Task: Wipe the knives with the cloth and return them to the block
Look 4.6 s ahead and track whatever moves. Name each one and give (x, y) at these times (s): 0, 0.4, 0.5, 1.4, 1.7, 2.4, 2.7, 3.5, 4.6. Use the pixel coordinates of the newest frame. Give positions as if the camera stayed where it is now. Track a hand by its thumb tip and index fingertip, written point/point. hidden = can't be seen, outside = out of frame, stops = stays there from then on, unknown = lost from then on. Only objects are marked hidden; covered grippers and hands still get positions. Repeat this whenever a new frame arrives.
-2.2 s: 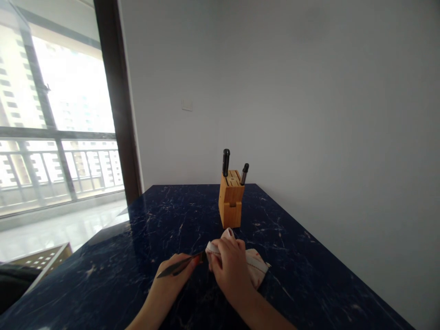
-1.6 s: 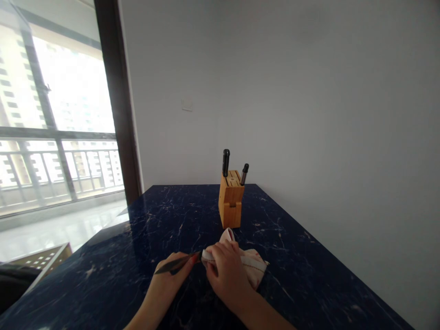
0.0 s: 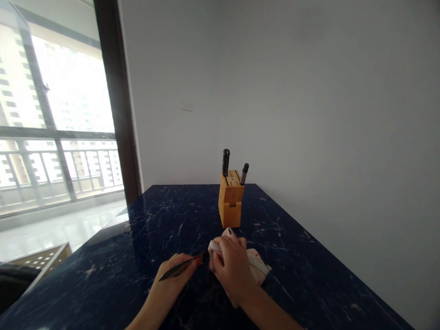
small black-handled knife: (192, 260) (189, 255) (189, 255) (188, 253) (185, 249) (191, 246) (218, 211) (253, 168) (231, 175)
left hand: (199, 261)/(201, 264) (193, 257)/(196, 261) (193, 256)/(196, 259) (190, 253)/(193, 261) (186, 247)/(189, 253) (186, 248)/(187, 246) (187, 248)/(201, 265) (196, 254)/(205, 280) (190, 253)/(193, 286)
right hand: (218, 253)/(213, 250) (220, 249)/(216, 248) (225, 245)/(221, 243) (228, 246)/(223, 241) (233, 243)/(228, 239) (214, 240)/(213, 235) (247, 193)/(238, 198) (269, 150)/(263, 157) (224, 160)/(231, 164)

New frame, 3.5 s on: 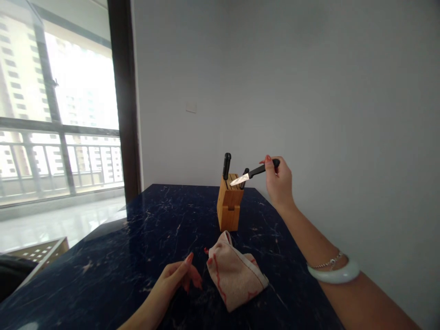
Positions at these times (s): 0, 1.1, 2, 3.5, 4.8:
small black-handled knife: (253, 173) (231, 179) stops
long knife with steel and black handle: (243, 185) (243, 185) (243, 185) (243, 178) (199, 252)
left hand: (193, 255)/(200, 282) (187, 255)/(189, 288) (174, 253)/(172, 282) (177, 250)/(178, 272) (190, 251)/(208, 266)
right hand: (270, 157)/(263, 163) (225, 164)/(232, 168) (243, 202)/(236, 188) (245, 165)/(246, 169) (211, 269)/(195, 267)

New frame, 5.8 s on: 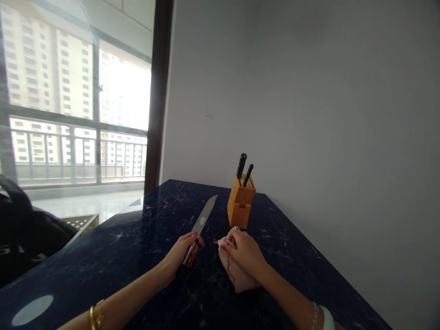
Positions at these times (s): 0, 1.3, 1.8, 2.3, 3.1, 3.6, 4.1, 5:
long knife with steel and black handle: (199, 230) (207, 231) (206, 231) (210, 235) stops
white cloth with red pattern: (239, 262) (225, 242) (228, 243) (232, 251) (232, 247) stops
left hand: (199, 230)/(203, 243) (209, 242)/(206, 250) (208, 240)/(204, 252) (208, 246)/(206, 255) (208, 248)/(206, 257) (208, 250)/(207, 258) (209, 249)/(207, 258) (211, 256)/(207, 255)
right hand: (226, 243)/(228, 245) (226, 227)/(219, 229) (231, 225)/(229, 226) (222, 232)/(221, 230) (223, 236)/(227, 223) (218, 240)/(216, 237) (220, 238)/(217, 234) (220, 236)/(217, 235)

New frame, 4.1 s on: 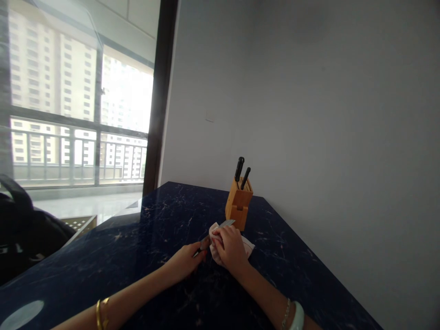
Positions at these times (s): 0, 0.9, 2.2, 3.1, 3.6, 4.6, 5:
left hand: (206, 250)/(204, 259) (208, 257)/(205, 256) (203, 257)/(204, 258) stops
right hand: (217, 238)/(214, 235) (217, 237)/(215, 236) (219, 236)/(217, 235) (209, 248)/(207, 245) (218, 240)/(215, 238) (218, 241)/(215, 238) (216, 244)/(212, 241)

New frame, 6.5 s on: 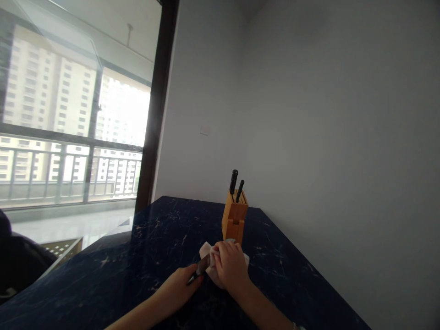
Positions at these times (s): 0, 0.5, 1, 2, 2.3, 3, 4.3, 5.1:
right hand: (218, 254)/(214, 255) (218, 257)/(214, 255) (208, 269)/(203, 265) (208, 266)/(204, 264) (215, 258)/(211, 257) (209, 265)/(205, 264) (216, 258)/(214, 257) (216, 258)/(214, 257)

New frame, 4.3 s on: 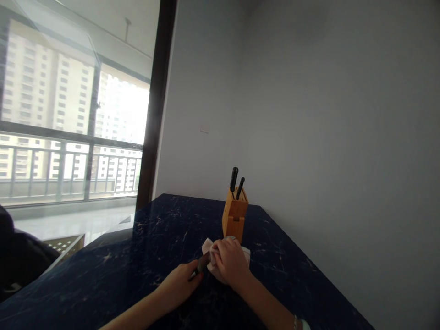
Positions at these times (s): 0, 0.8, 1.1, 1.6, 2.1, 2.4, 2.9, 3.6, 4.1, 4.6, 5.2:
right hand: (217, 254)/(215, 253) (217, 254)/(215, 253) (216, 254)/(215, 253) (216, 254)/(215, 255) (216, 254)/(214, 255) (218, 251)/(216, 250) (217, 258)/(212, 253) (220, 257)/(216, 253) (218, 258)/(214, 255) (213, 258)/(209, 255) (209, 262)/(204, 260)

